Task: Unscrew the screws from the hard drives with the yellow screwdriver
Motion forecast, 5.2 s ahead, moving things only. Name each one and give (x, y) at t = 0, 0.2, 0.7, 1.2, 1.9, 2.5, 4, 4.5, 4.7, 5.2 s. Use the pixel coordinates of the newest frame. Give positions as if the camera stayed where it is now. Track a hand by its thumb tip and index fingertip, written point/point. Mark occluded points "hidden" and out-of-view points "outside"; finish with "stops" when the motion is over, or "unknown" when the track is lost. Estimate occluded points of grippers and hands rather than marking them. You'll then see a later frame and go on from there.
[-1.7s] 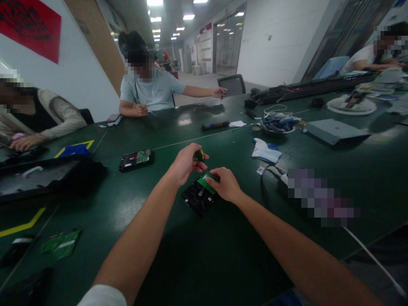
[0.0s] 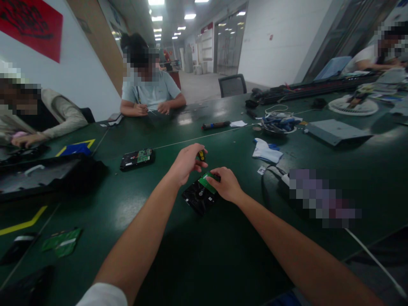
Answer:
yellow and black screwdriver: (201, 158) (204, 161) (201, 159) (202, 157) (202, 157) (216, 157) (224, 171) (224, 171) (223, 171) (227, 167)
black hard drive: (29, 288) (29, 288) (29, 288) (29, 288) (29, 288) (29, 288) outside (32, 297) (66, 263) (126, 201)
green circuit board: (62, 241) (62, 241) (62, 241) (62, 241) (62, 241) (62, 241) (62, 241) (62, 241) (92, 221) (147, 185)
left hand: (203, 147)/(206, 152) (208, 150)/(211, 153) (205, 148)/(205, 152) (203, 146)/(205, 149) (204, 144)/(207, 150) (207, 145)/(212, 148) (43, 280)/outside (66, 266)/(59, 248) unknown
right hand: (207, 177)/(209, 175) (208, 177)/(209, 175) (207, 177)/(209, 175) (208, 176)/(209, 174) (210, 171)/(210, 177) (215, 161)/(211, 156) (219, 173)/(217, 169) (219, 173)/(216, 169) (219, 173)/(216, 169) (223, 169)/(222, 164)

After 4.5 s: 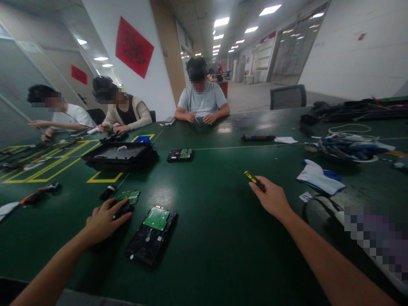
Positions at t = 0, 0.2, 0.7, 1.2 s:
yellow and black screwdriver: (257, 183) (257, 182) (262, 179) (266, 181)
black hard drive: (113, 220) (131, 208) (171, 182) (237, 184)
green circuit board: (129, 196) (146, 190) (185, 175) (253, 179)
right hand: (251, 183)/(249, 179) (251, 183)/(249, 179) (257, 180)/(256, 175) (262, 179)/(264, 171)

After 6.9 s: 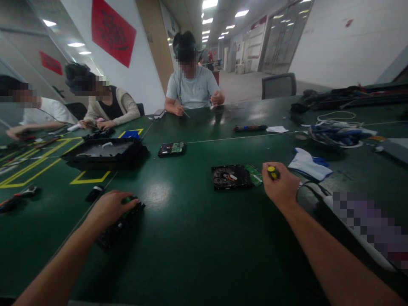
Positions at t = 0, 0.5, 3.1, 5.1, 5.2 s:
black hard drive: (119, 224) (119, 224) (96, 226) (101, 227) (100, 230)
green circuit board: (127, 202) (128, 203) (140, 188) (116, 196) (117, 196)
left hand: (137, 199)/(134, 197) (137, 200)/(135, 196) (107, 221)/(78, 216) (122, 195)/(108, 192) (124, 193)/(110, 188)
right hand: (265, 166)/(264, 166) (265, 166)/(264, 166) (264, 167)/(263, 167) (255, 175)/(261, 173) (258, 174)/(261, 173)

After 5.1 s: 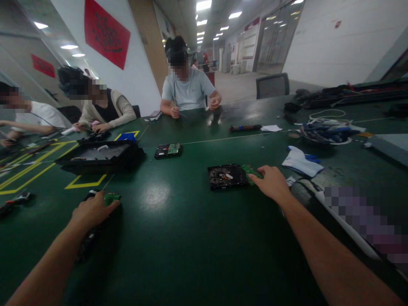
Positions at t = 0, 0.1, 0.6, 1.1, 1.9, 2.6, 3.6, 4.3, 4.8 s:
yellow and black screwdriver: hidden hidden (271, 190) (277, 195) (270, 181) (266, 174) (264, 192) (256, 191) (256, 191)
black hard drive: (96, 231) (94, 234) (84, 233) stops
green circuit board: (251, 173) (250, 174) (253, 174) (256, 172) (252, 164) (250, 165) (241, 169) (233, 174) (231, 174)
left hand: (117, 198)/(104, 196) (119, 196)/(105, 191) (226, 199)/(222, 180) (219, 188)/(226, 179) (219, 188)/(225, 178) (219, 187)/(226, 179) (214, 184)/(219, 174) (228, 195)/(226, 181) (225, 194)/(225, 183)
right hand: (250, 174)/(256, 171) (253, 173)/(256, 171) (259, 168)/(257, 169) (259, 163)/(258, 165) (254, 164)/(251, 164) (255, 165)/(252, 164) (247, 171)/(246, 163) (238, 179)/(239, 171) (238, 181)/(238, 172)

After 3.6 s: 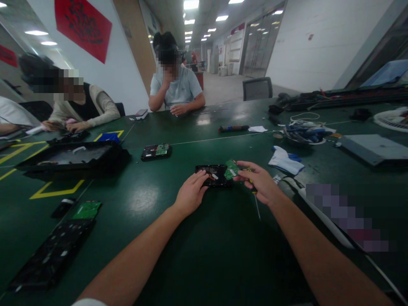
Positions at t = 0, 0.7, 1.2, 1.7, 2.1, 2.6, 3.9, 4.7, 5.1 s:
yellow and black screwdriver: (254, 192) (246, 191) (246, 191) (263, 193) (254, 179) (254, 179) (249, 172) (249, 175) (251, 174)
green circuit board: (231, 170) (223, 175) stops
left hand: (205, 186)/(210, 176) (219, 196)/(217, 182) (217, 195)/(216, 184) stops
right hand: (237, 172)/(236, 163) (229, 180)/(229, 172) (229, 182)/(228, 173) (247, 172)/(243, 169) (243, 183)/(245, 181) (243, 182)/(244, 181) (241, 171)/(238, 170) (240, 175)/(239, 175) (244, 174)/(243, 176)

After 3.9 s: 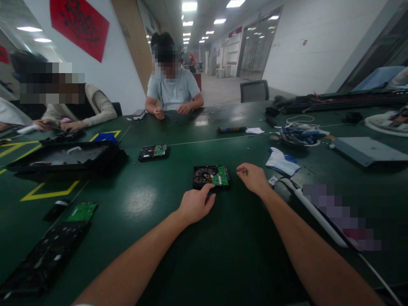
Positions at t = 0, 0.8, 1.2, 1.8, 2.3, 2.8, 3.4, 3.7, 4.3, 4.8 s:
yellow and black screwdriver: (247, 173) (247, 176) (249, 175) (229, 178) hidden hidden hidden hidden hidden hidden
right hand: (239, 172)/(236, 171) (238, 175)/(237, 176) (242, 175)/(241, 176) (222, 180)/(219, 180) (214, 178)/(212, 181) (216, 183)/(210, 177) (222, 181)/(219, 181) (218, 183)/(216, 184) (218, 184)/(215, 184) (219, 183)/(215, 181)

